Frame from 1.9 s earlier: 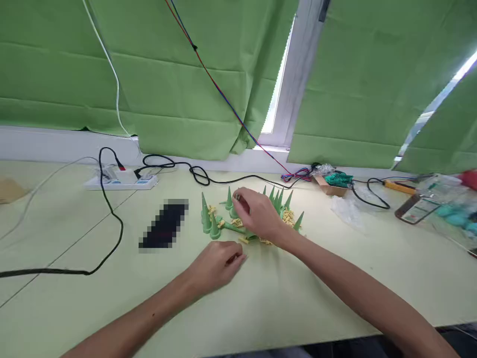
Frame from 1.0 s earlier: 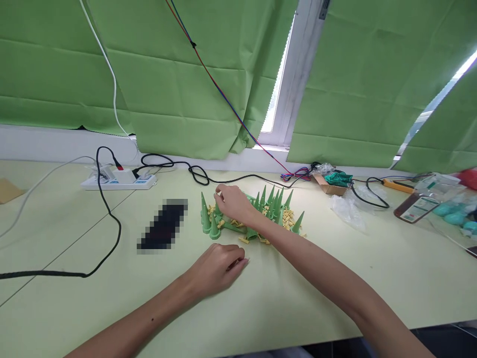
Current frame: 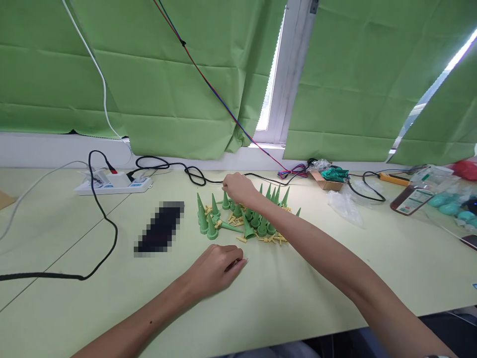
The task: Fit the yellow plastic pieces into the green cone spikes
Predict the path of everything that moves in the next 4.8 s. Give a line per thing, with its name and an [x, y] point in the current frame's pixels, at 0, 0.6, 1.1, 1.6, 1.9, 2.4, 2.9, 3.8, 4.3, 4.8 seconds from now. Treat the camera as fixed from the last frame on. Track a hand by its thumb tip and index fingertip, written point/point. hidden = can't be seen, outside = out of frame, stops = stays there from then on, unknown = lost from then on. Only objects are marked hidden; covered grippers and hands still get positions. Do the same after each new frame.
green cone spike: [226, 201] [228, 217] [231, 246] [230, 246] [229, 248] [230, 245] [238, 243] [230, 234] stops
green cone spike: [212, 230] [212, 230] [212, 230] [212, 228] [215, 224] [217, 221] [216, 215] stops
green cone spike: [203, 225] [203, 225] [203, 225] [204, 222] [207, 219] [210, 215] stops
green cone spike: [200, 209] [200, 209] [200, 209] [200, 206] [204, 204] [208, 200] stops
left hand: [244, 259]/[235, 272] [230, 235]/[227, 243] [195, 222]/[189, 202] [216, 234]/[207, 211] [217, 233]/[209, 208] [220, 229]/[207, 203] [233, 238]/[229, 242] [231, 230]/[222, 243] stops
right hand: [226, 188]/[227, 193] [236, 197]/[238, 208] [231, 232]/[232, 238] [232, 243]/[231, 245] [230, 248]/[229, 248] [231, 245]/[231, 245] [240, 231]/[241, 238] [242, 240]/[239, 236] [248, 239]/[238, 237] [241, 239]/[232, 236]

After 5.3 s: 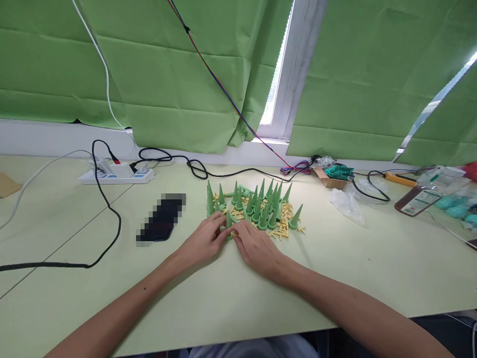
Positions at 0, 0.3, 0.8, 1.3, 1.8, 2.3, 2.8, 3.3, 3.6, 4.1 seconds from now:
left hand: [231, 227]/[223, 236] [232, 225]/[221, 234] [233, 221]/[219, 228] [234, 223]/[230, 228] stops

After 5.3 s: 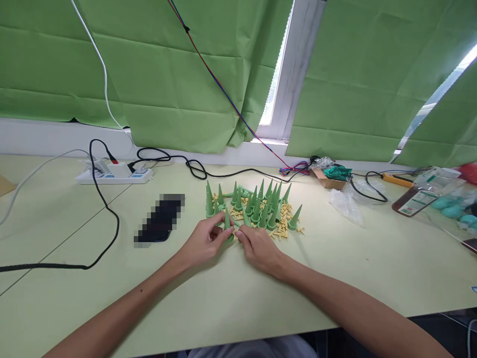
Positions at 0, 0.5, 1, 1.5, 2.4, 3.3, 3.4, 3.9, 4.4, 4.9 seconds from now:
small yellow plastic piece: [236, 233] [239, 223] [239, 226] [241, 228] [240, 228] [241, 224] [241, 224] [239, 225] [241, 230] [240, 223]
left hand: [234, 228]/[232, 229] [232, 228]/[235, 212] [234, 221]/[224, 236] [235, 227]/[233, 224] [234, 222]/[227, 239] [231, 228]/[235, 219] [231, 224]/[230, 224] [237, 226]/[230, 234] [235, 232]/[236, 226] [234, 226]/[231, 233]
right hand: [238, 232]/[243, 243] [244, 225]/[244, 234] stops

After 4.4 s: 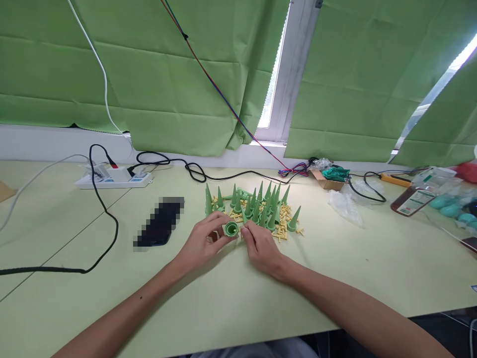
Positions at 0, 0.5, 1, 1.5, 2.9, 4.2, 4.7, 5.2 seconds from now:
left hand: [235, 234]/[236, 228] [234, 228]/[231, 235] [233, 222]/[232, 239] [238, 235]/[234, 237] [232, 221]/[231, 248] [238, 235]/[236, 228] [236, 236]/[240, 227] [234, 229]/[231, 215]

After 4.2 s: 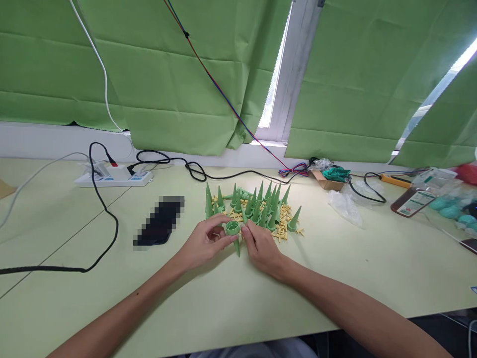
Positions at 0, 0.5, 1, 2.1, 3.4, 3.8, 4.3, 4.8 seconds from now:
green cone spike: [234, 232] [233, 230] [231, 222] [230, 231] stops
left hand: [238, 235]/[236, 228] [236, 236]/[240, 226] [234, 228]/[231, 215] [235, 226]/[233, 233] [237, 235]/[236, 231] [238, 235]/[234, 231] [238, 235]/[233, 233] [235, 238]/[232, 237]
right hand: [244, 229]/[249, 240] [244, 228]/[250, 241] [244, 228]/[241, 235] [241, 231]/[238, 240] [239, 234]/[243, 244] stops

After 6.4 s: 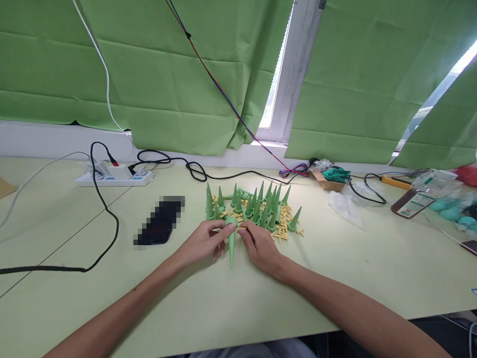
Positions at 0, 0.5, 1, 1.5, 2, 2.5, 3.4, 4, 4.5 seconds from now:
green cone spike: [231, 237] [233, 240] [233, 233] [234, 235] [235, 232] [233, 234] [233, 234] [236, 227] [234, 236]
left hand: [238, 225]/[229, 241] [239, 231]/[229, 235] [238, 236]/[234, 229] [228, 237]/[239, 231] [235, 223]/[230, 243] [239, 230]/[235, 242] [237, 240]/[239, 240] [234, 225]/[229, 230] [238, 224]/[233, 243]
right hand: [241, 229]/[239, 237] [241, 230]/[246, 240] [244, 229]/[247, 241] [244, 230]/[248, 241] [246, 227]/[245, 238] [243, 230]/[244, 242] [242, 230]/[248, 241] [246, 225]/[245, 236] [244, 228]/[244, 240]

